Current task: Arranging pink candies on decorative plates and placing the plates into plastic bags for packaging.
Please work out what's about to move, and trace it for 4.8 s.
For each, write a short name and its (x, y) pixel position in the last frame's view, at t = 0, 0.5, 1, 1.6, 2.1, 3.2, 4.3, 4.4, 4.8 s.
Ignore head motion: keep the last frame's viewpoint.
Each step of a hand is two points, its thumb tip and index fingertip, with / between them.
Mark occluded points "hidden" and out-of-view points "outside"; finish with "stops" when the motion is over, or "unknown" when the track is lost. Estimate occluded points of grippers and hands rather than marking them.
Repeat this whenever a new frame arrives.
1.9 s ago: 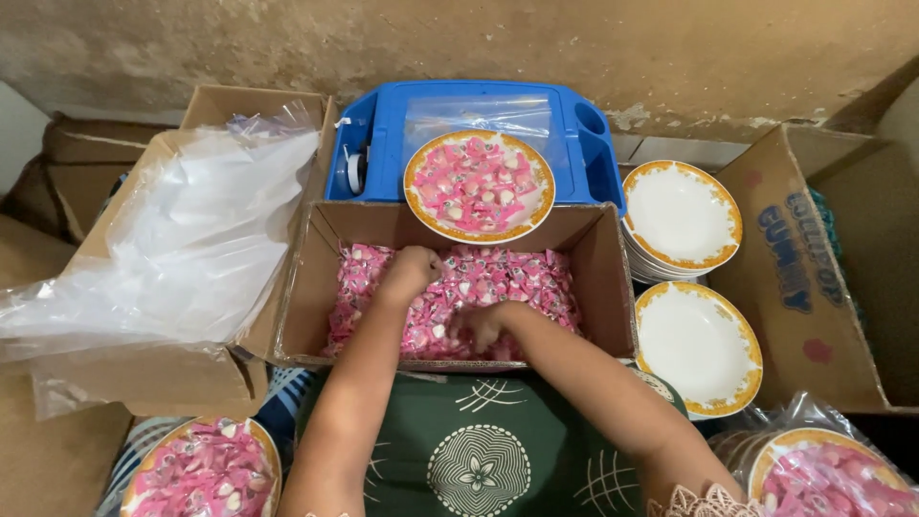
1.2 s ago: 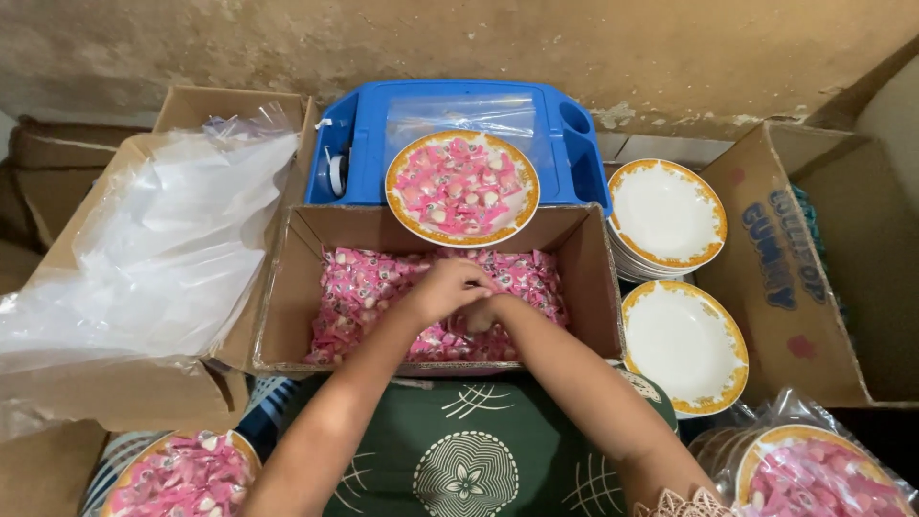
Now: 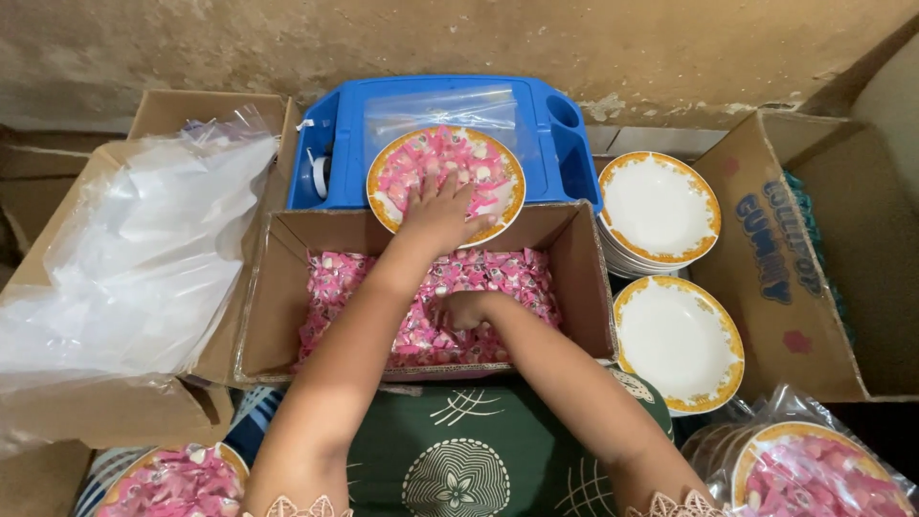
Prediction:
pink wrapped candy: hidden hidden hidden hidden (435, 287) (478, 217) (483, 205) stops
pink wrapped candy: hidden hidden hidden hidden hidden (407, 305) (378, 254) (366, 241) (309, 212)
left hand: (493, 216)/(470, 188) (508, 233)/(468, 209) (508, 218)/(473, 199) (447, 306)/(445, 302) (413, 348)/(418, 321) (403, 311)/(415, 304) (374, 253)/(373, 243) (355, 242)/(354, 234) (297, 219)/(290, 200)
right hand: (456, 330)/(437, 333) (458, 329)/(441, 328) (458, 329)/(448, 326) (450, 319)/(445, 305) (442, 302)/(437, 291) (481, 214)/(486, 194) (463, 361)/(451, 331) (467, 363)/(458, 342) (478, 355)/(462, 343)

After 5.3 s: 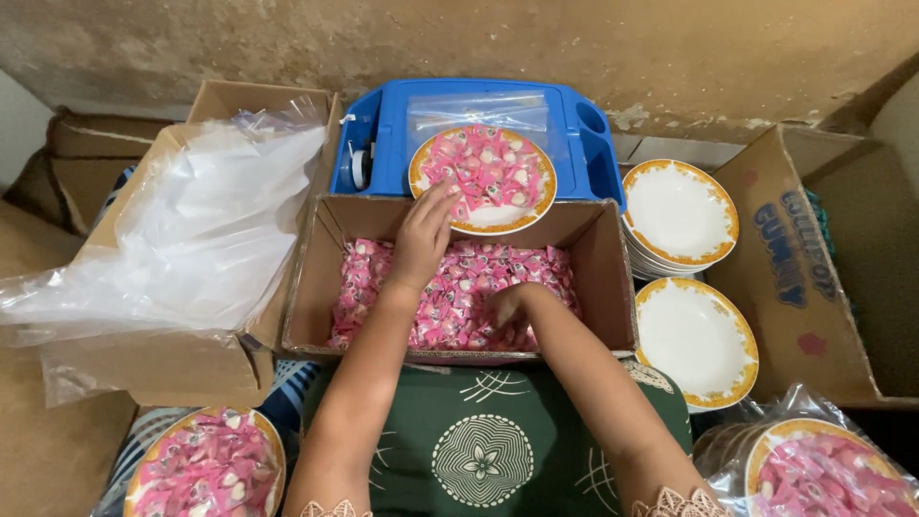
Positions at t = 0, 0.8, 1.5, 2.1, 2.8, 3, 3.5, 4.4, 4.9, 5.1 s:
pink wrapped candy: hidden (457, 292) (464, 278) (474, 220) (482, 214) (482, 214) (482, 214) hidden hidden hidden
left hand: (448, 213)/(463, 193) (423, 325)/(416, 319) (431, 285)/(426, 269) (425, 307)/(432, 298) (425, 284)/(427, 274) (425, 285)/(426, 274) (443, 274)/(431, 275) (522, 282)/(531, 275) (469, 196)/(476, 172) (472, 206)/(472, 188)
right hand: (499, 334)/(482, 322) (470, 320)/(468, 307) (472, 285)/(461, 266) (479, 235)/(466, 224) (451, 285)/(449, 283) (473, 291)/(470, 286) (487, 349)/(468, 329) (476, 319)/(476, 313) (476, 318)/(471, 309) (475, 318)/(468, 307)

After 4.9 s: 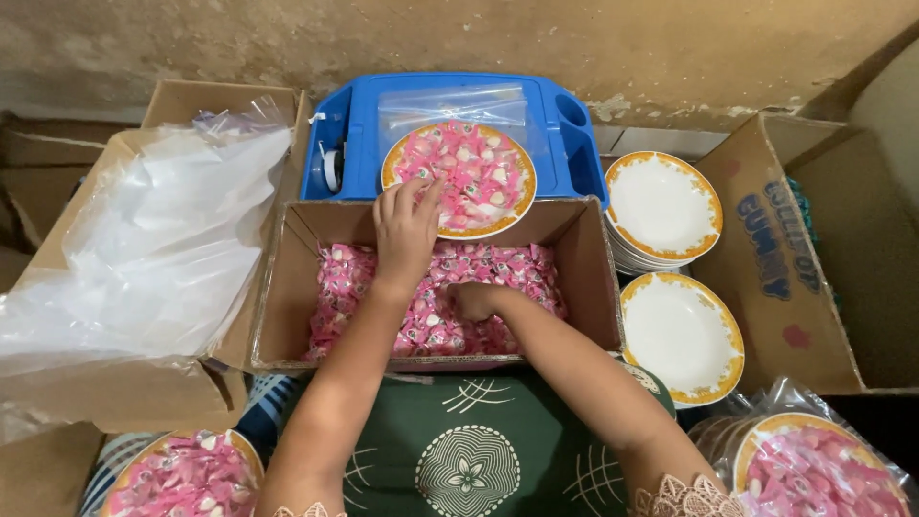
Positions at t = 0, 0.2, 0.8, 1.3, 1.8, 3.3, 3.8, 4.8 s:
pink wrapped candy: hidden hidden hidden (447, 275) (410, 295) hidden hidden hidden
pink wrapped candy: hidden hidden hidden hidden hidden hidden (423, 285) (428, 199)
left hand: (441, 203)/(447, 177) (444, 213)/(444, 194) (347, 224)/(344, 215) (425, 345)/(425, 316) (428, 329)/(428, 318) (416, 292)/(428, 269) (423, 305)/(435, 280) (433, 217)/(441, 183)
right hand: (456, 325)/(451, 315) (455, 325)/(448, 313) (454, 311)/(448, 298) (456, 286)/(451, 278) (433, 306)/(406, 297) (445, 327)/(447, 313) (472, 370)/(452, 352) (453, 328)/(443, 316)

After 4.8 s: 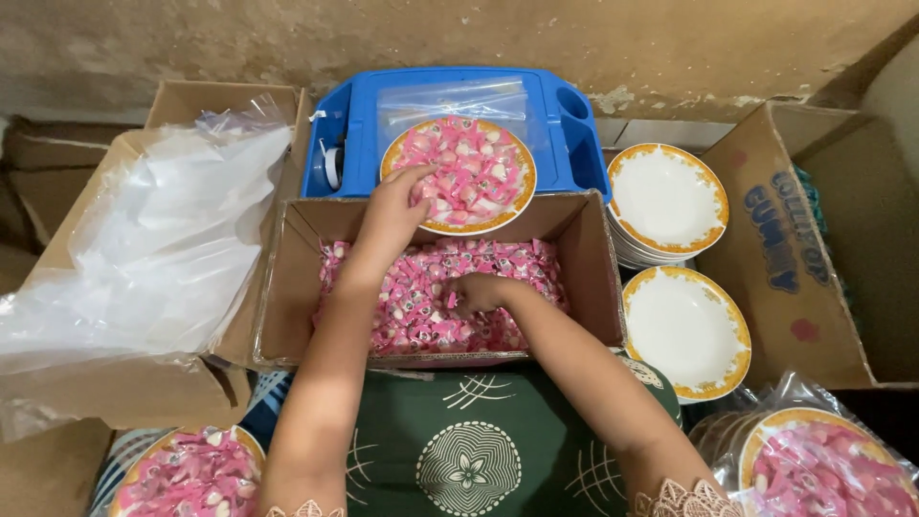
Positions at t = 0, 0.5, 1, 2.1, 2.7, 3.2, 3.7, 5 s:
pink wrapped candy: (451, 299) (449, 295) (451, 296) (428, 286) (477, 210) (485, 194) hidden hidden
pink wrapped candy: hidden hidden hidden hidden hidden hidden (417, 270) (440, 220)
left hand: (430, 207)/(437, 173) (445, 217)/(432, 186) (371, 225)/(376, 225) (409, 284)/(424, 278) (415, 291)/(425, 284) (416, 292)/(425, 285) (415, 288)/(419, 282) (429, 223)/(445, 210)
right hand: (455, 319)/(446, 307) (454, 319)/(444, 304) (453, 311)/(446, 300) (435, 297)/(415, 283) (467, 216)/(476, 199) (476, 208)/(472, 202) (438, 302)/(429, 282) (458, 320)/(450, 309)

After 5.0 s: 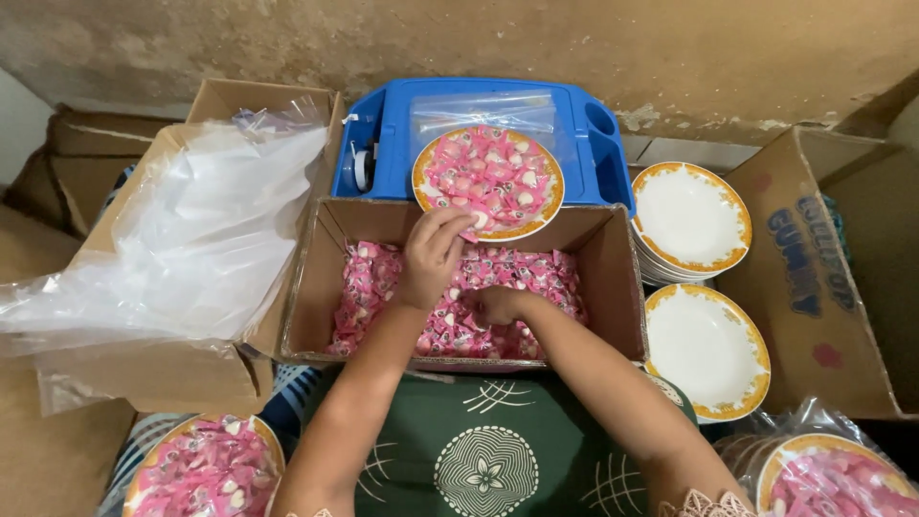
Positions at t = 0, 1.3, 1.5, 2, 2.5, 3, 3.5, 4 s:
pink wrapped candy: hidden (478, 263) (480, 262) (463, 275) (440, 269) (524, 195) (516, 208) hidden
left hand: (462, 228)/(480, 216) (463, 299)/(467, 299) (442, 322)/(442, 301) (431, 350)/(434, 347) (440, 322)/(435, 318) (437, 317)/(443, 313) (436, 310)/(445, 303) (438, 310)/(446, 302)
right hand: (477, 326)/(470, 315) (483, 275)/(489, 266) (486, 267)/(489, 266) (471, 286)/(467, 273) (453, 273)/(447, 258) (530, 206)/(525, 201) (516, 218)/(510, 212) (460, 267)/(463, 252)

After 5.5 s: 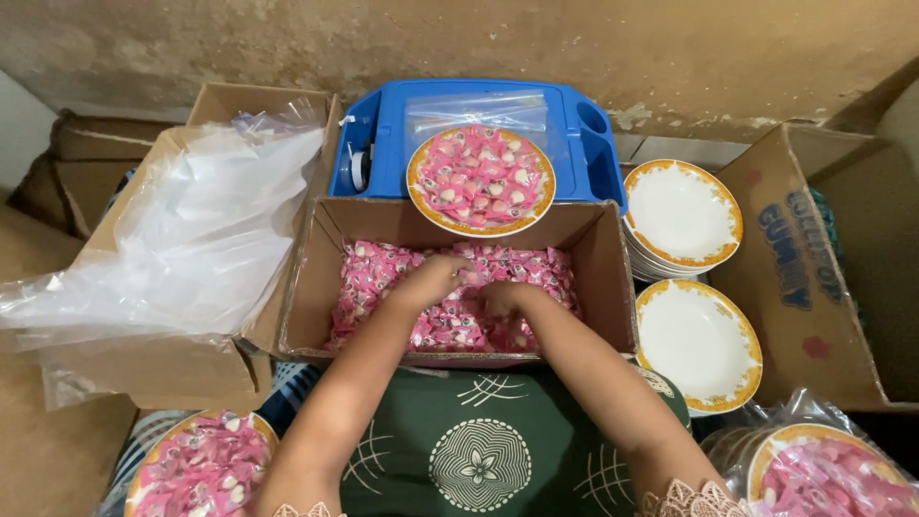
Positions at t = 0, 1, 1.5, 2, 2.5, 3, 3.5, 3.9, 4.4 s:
pink wrapped candy: (468, 277) (483, 201) hidden hidden hidden hidden hidden hidden hidden
pink wrapped candy: hidden hidden hidden hidden hidden hidden hidden (483, 298) (562, 191)
left hand: (460, 283)/(474, 274) (492, 236)/(502, 212) (493, 285)/(490, 283) (431, 341)/(435, 325) (441, 329)/(440, 325) (444, 286)/(451, 283) (469, 262)/(466, 270) (468, 272)/(462, 262) (438, 289)/(442, 289)
right hand: (492, 335)/(483, 324) (484, 315)/(474, 310) (487, 318)/(481, 310) (501, 358)/(490, 350) (505, 358)/(509, 358) (504, 358)/(507, 353) (505, 364)/(497, 361) (497, 311)/(476, 304) (560, 197)/(578, 175)

